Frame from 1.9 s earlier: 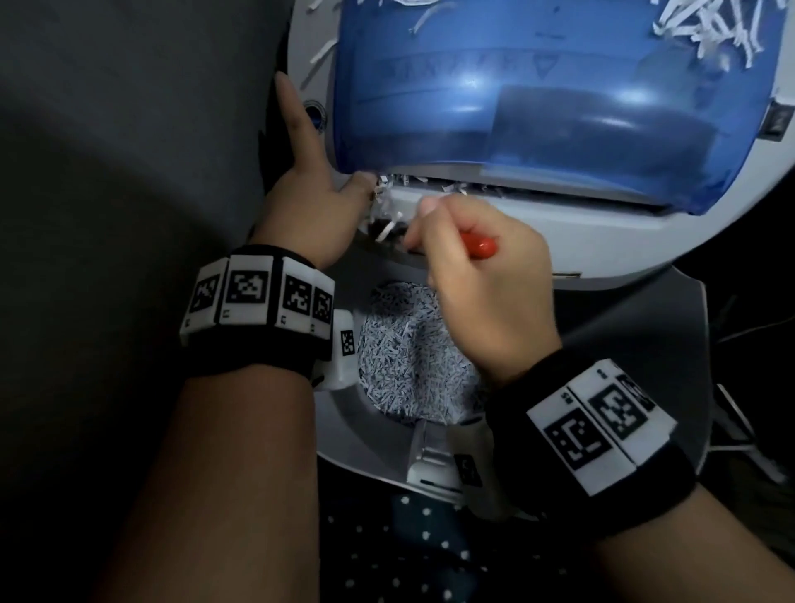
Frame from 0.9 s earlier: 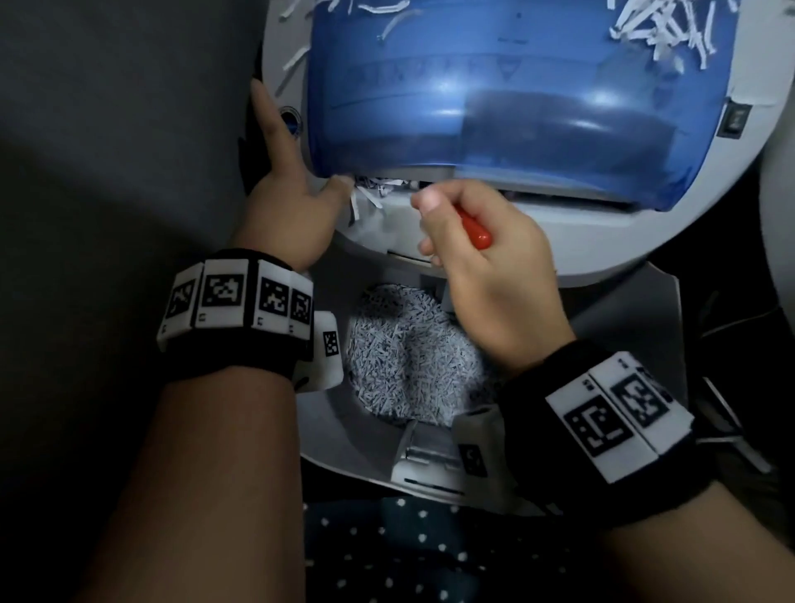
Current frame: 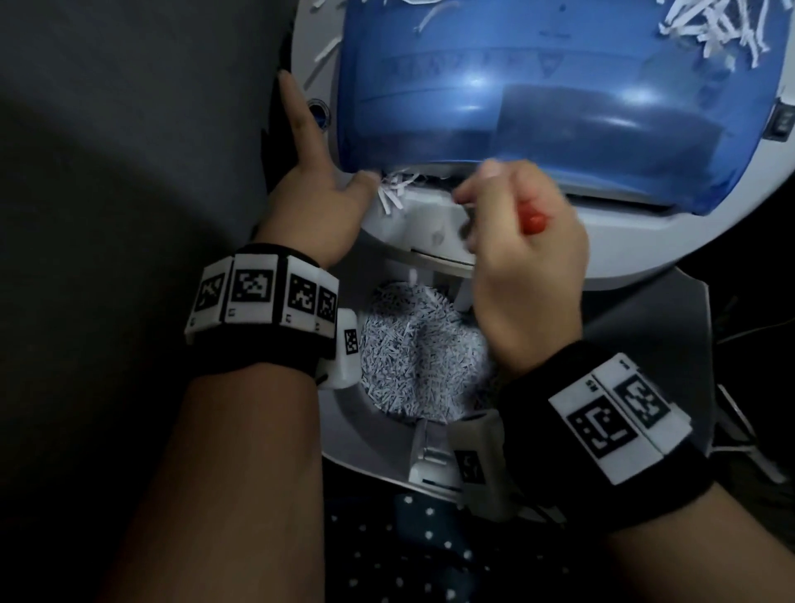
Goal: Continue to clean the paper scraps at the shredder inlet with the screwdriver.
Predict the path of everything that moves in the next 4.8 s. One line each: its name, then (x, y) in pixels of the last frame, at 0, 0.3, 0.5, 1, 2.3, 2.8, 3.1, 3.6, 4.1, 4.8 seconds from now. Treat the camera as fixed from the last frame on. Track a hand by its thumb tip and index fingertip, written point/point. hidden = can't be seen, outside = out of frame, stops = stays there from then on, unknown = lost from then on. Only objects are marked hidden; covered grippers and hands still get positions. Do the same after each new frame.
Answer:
red-handled screwdriver: (525, 218) (474, 219) (464, 243) (554, 215) (555, 220) (458, 235) (632, 213) (515, 225) (536, 211) (547, 223)
right hand: (480, 169)/(451, 203) (484, 163)/(445, 226) (421, 199)/(401, 232) (510, 148)/(465, 211) (504, 151)/(464, 205) (421, 188)/(404, 217) (595, 140)/(531, 206) (473, 178)/(448, 206) (497, 168)/(467, 196) (495, 153)/(455, 203)

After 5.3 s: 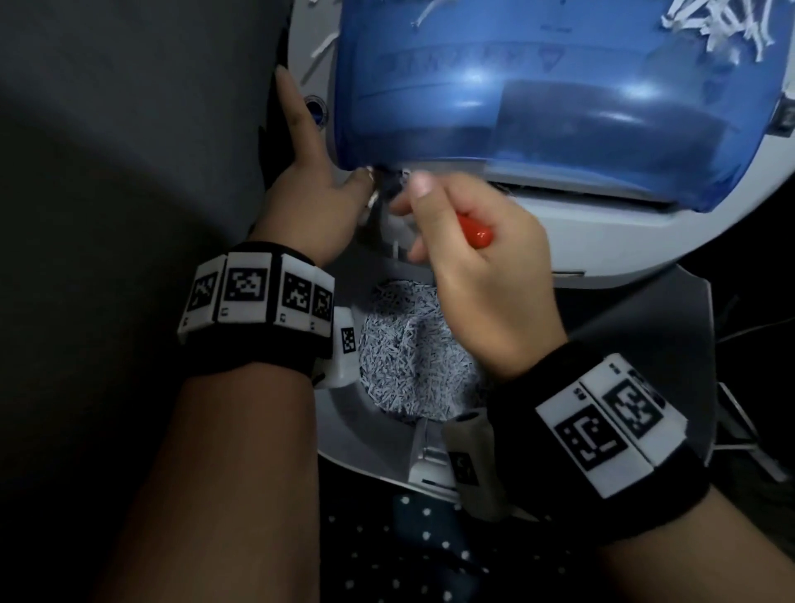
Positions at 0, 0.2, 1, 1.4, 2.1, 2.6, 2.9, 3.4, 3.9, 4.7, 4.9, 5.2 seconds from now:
red-handled screwdriver: (468, 230) (527, 224) (480, 234) (525, 223) (523, 217) (487, 228) (618, 210) (538, 218) (449, 228) (489, 228) (474, 226) (563, 219)
right hand: (426, 176)/(403, 220) (480, 158)/(457, 222) (439, 185)/(415, 213) (466, 169)/(434, 205) (469, 162)/(435, 216) (436, 170)/(410, 212) (582, 127)/(516, 203) (491, 179)/(461, 184) (415, 195)/(400, 199) (440, 168)/(409, 212) (427, 170)/(398, 201) (521, 140)/(471, 199)

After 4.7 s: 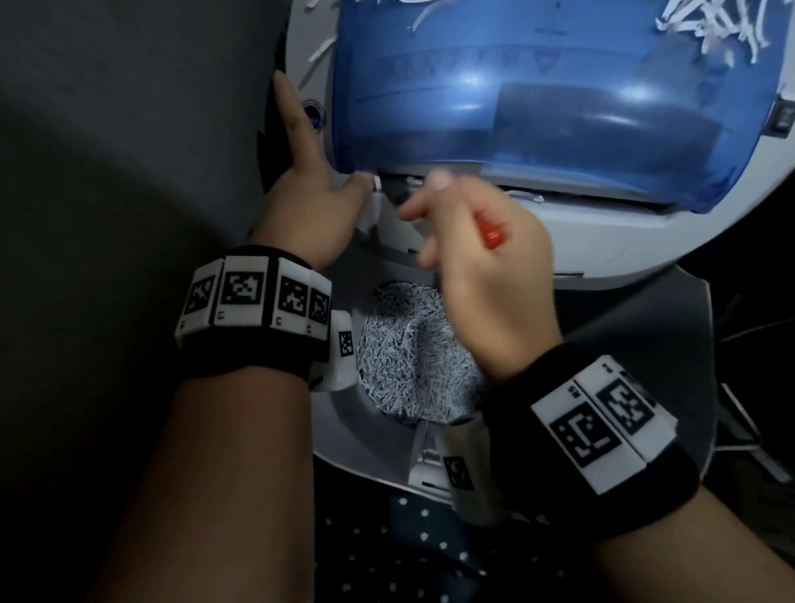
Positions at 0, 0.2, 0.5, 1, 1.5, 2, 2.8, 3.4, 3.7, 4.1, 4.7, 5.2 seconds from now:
red-handled screwdriver: (486, 231) (471, 229) (559, 222) (683, 194) (533, 220) (486, 227) (499, 214) (638, 192) (464, 221) (515, 208) (470, 218) (501, 210)
right hand: (437, 172)/(406, 216) (423, 173)/(395, 204) (517, 144)/(467, 203) (663, 144)/(592, 204) (497, 177)/(475, 195) (430, 186)/(400, 192) (463, 165)/(445, 211) (606, 133)/(539, 201) (428, 191)/(410, 196) (458, 174)/(429, 177) (413, 179)/(385, 201) (458, 165)/(425, 191)

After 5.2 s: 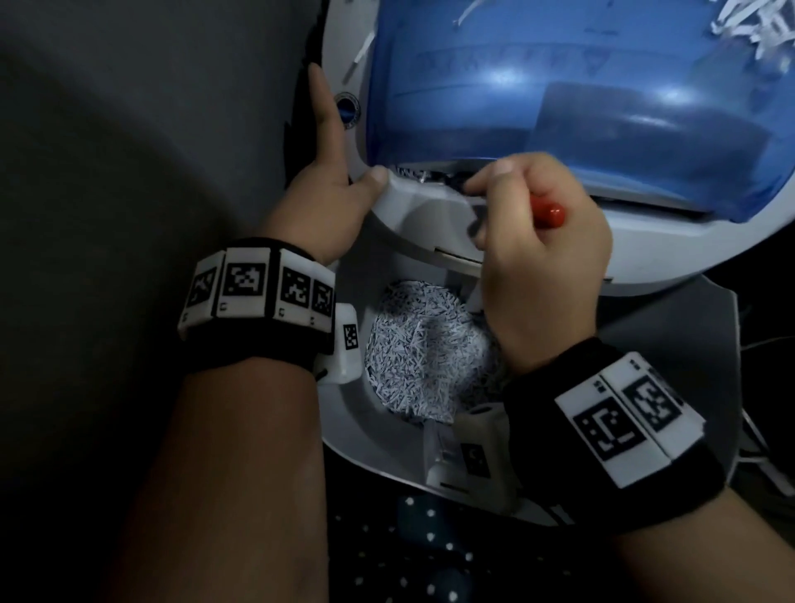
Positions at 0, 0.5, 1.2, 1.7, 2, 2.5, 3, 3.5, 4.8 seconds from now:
red-handled screwdriver: (542, 211) (615, 193) (507, 221) (573, 218) (553, 210) (474, 221) (512, 209) (467, 226) (597, 220)
right hand: (500, 164)/(464, 189) (656, 149)/(577, 193) (454, 183)/(424, 185) (515, 152)/(469, 194) (508, 163)/(473, 192) (442, 194)/(421, 180) (490, 188)/(464, 175) (442, 206)/(427, 186) (548, 186)/(510, 192)

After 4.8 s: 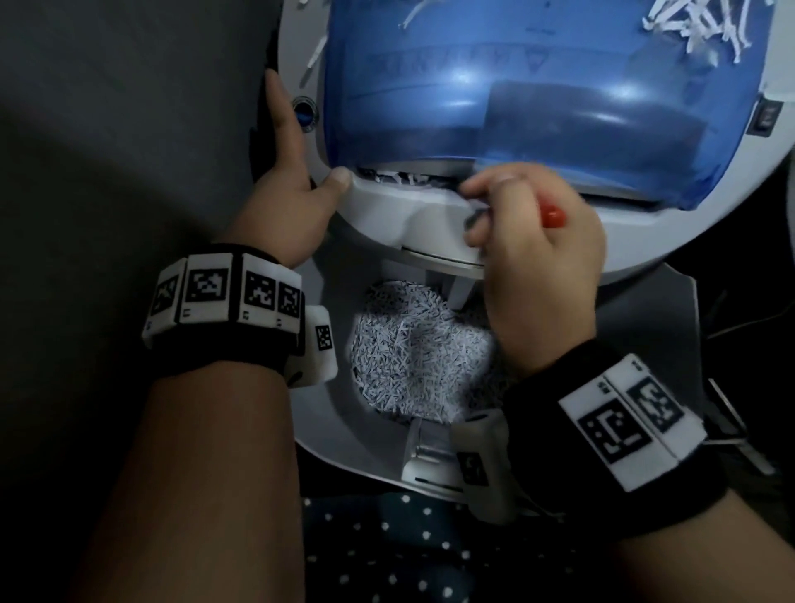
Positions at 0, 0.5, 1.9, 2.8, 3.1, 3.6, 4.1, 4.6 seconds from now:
red-handled screwdriver: (547, 214) (456, 220) (609, 196) (524, 214) (528, 210) (447, 221) (460, 217) (427, 213)
right hand: (499, 183)/(463, 190) (431, 188)/(414, 179) (572, 141)/(519, 199) (477, 174)/(446, 195) (482, 157)/(447, 192) (402, 166)/(379, 197) (431, 184)/(416, 191) (422, 175)/(393, 204)

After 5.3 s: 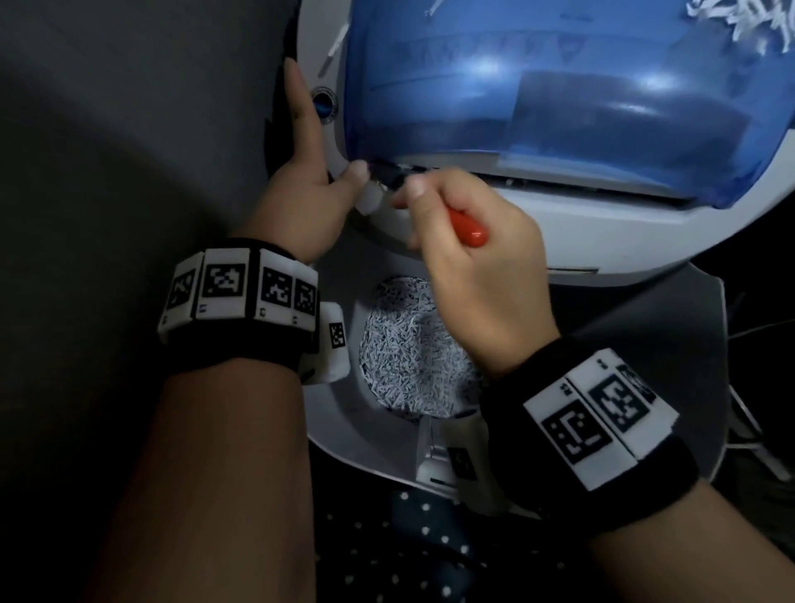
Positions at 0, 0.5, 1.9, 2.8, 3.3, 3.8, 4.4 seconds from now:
red-handled screwdriver: (461, 225) (527, 204) (596, 219) (441, 218) (461, 202) (547, 199) (492, 215)
right hand: (420, 176)/(404, 206) (493, 164)/(467, 193) (587, 170)/(553, 196) (406, 193)/(397, 183) (468, 161)/(431, 190) (498, 140)/(456, 177) (449, 155)/(416, 208)

